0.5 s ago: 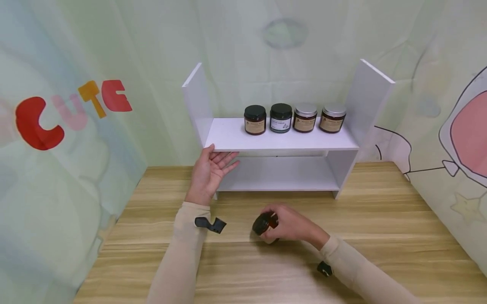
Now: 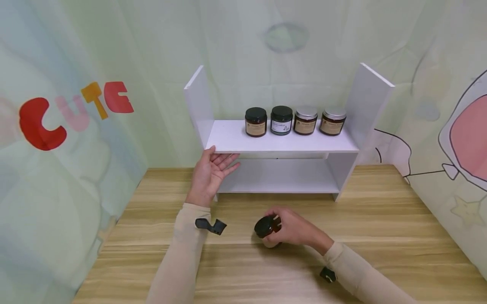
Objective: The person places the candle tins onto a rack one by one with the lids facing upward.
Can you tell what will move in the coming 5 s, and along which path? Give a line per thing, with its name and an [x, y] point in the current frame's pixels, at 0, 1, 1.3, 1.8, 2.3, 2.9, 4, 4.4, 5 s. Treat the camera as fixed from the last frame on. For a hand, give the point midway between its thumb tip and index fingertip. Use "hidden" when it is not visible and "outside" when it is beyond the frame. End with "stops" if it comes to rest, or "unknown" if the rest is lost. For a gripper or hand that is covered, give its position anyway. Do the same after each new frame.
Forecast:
amber candle jar with black lid and tan label: [268, 227] [271, 236] [270, 239] [271, 239] [272, 238] [272, 237] [271, 234] [270, 223] [267, 209]
right hand: [255, 227] [258, 234] [258, 237] [260, 234] [262, 234] [261, 232] [261, 230] [260, 220] [258, 205]

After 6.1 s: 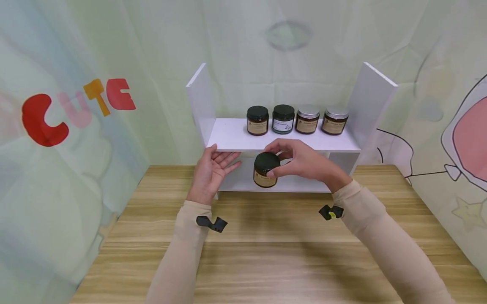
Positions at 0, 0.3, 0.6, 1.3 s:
amber candle jar with black lid and tan label: [266, 170] [266, 159] [265, 149] [260, 140]
right hand: [257, 165] [257, 154] [256, 145] [250, 135]

